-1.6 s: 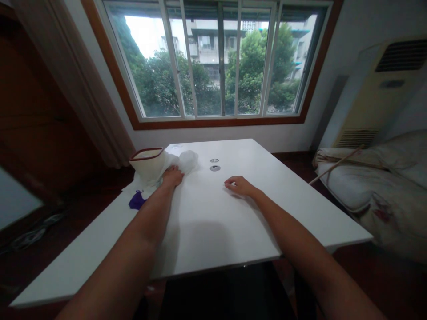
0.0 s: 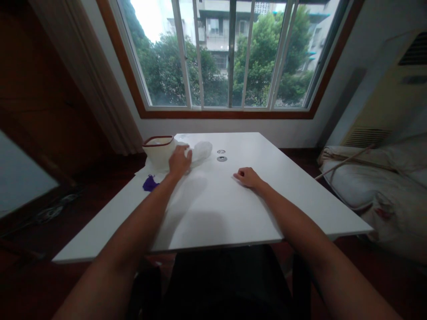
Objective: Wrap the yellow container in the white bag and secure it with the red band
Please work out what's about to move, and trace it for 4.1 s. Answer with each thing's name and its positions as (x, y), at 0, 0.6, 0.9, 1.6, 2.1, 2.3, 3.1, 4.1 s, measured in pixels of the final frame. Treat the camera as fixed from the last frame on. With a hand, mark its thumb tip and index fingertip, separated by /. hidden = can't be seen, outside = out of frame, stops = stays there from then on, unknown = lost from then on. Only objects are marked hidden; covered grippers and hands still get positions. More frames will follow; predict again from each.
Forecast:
yellow plastic container: (159, 153) (161, 149) (156, 125) (220, 148) (224, 156) (225, 160) (224, 164) (225, 164)
red square band: (159, 141) (157, 139) (153, 116) (221, 144) (225, 151) (228, 153) (230, 154) (236, 151)
white plastic bag: (156, 164) (169, 154) (169, 134) (210, 148) (217, 159) (221, 165) stops
left hand: (191, 152)/(189, 148) (165, 143)/(165, 142) (162, 130)/(162, 129) (219, 162)/(222, 161) (227, 169)/(226, 164) (227, 172)/(215, 149) (225, 176)/(212, 151) (225, 177)/(215, 152)
right hand: (235, 175)/(238, 178) (236, 174)/(238, 177) (237, 173)/(238, 176) (233, 168)/(232, 153) (231, 169)/(231, 163) (233, 168)/(234, 163) (240, 163)/(237, 162) (242, 158)/(242, 164)

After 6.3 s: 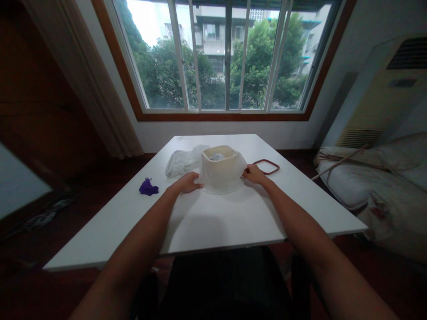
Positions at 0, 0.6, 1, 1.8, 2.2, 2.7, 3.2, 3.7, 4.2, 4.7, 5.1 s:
yellow plastic container: (220, 168) (220, 168) (220, 168) (220, 168) (220, 168) (220, 167) (218, 161) (214, 161) (207, 161) (203, 157) (196, 158)
white plastic bag: (222, 172) (220, 164) (222, 153) (235, 161) (235, 174) (234, 167) (235, 170) (234, 169) (236, 166) (249, 155) (240, 162)
left hand: (203, 187)/(202, 182) (189, 157)/(191, 156) (202, 126)/(204, 124) (222, 154)/(219, 155) (237, 146)/(237, 149) (220, 170)/(196, 147) (223, 173)/(202, 144) (217, 177)/(203, 146) (214, 175)/(200, 146) (209, 167)/(186, 144) (204, 160)/(177, 148)
right hand: (243, 174)/(244, 176) (251, 153)/(251, 156) (244, 138)/(245, 142) (249, 152)/(250, 153) (237, 156)/(235, 145) (234, 159)/(232, 137) (232, 169)/(217, 140) (237, 163)/(233, 159) (238, 155)/(238, 154) (252, 132)/(251, 136) (238, 150)/(237, 149)

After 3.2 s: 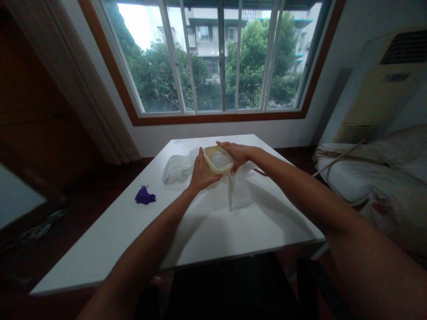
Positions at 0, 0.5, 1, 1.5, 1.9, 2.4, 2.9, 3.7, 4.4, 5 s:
yellow plastic container: (218, 165) (214, 165) (206, 166) (202, 162) (194, 163) stops
white plastic bag: (235, 174) (234, 172) (236, 170) (250, 159) (240, 165) (234, 179) (227, 175) (224, 174) (222, 182) (218, 186)
left hand: (223, 177)/(200, 149) (217, 182)/(201, 150) (214, 180)/(198, 150) (209, 172)/(184, 149) (202, 165)/(174, 153) (232, 190)/(222, 169) (204, 176)/(207, 176) (215, 188)/(205, 182) (223, 170)/(226, 166) (229, 195)/(228, 193)
right hand: (232, 173)/(215, 143) (237, 166)/(233, 162) (238, 159)/(237, 158) (251, 135)/(250, 138) (238, 153)/(237, 152) (228, 177)/(230, 172) (248, 176)/(248, 176) (235, 185)/(237, 181) (227, 191)/(229, 188) (230, 188)/(225, 186)

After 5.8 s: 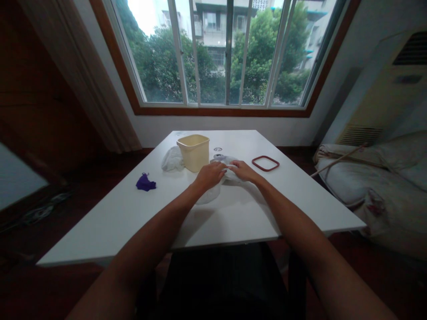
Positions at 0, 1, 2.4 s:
left hand: (224, 172)/(226, 169) (226, 168)/(227, 170) (221, 162)/(227, 168)
right hand: (227, 167)/(228, 171) (223, 168)/(226, 162) (227, 171)/(221, 166)

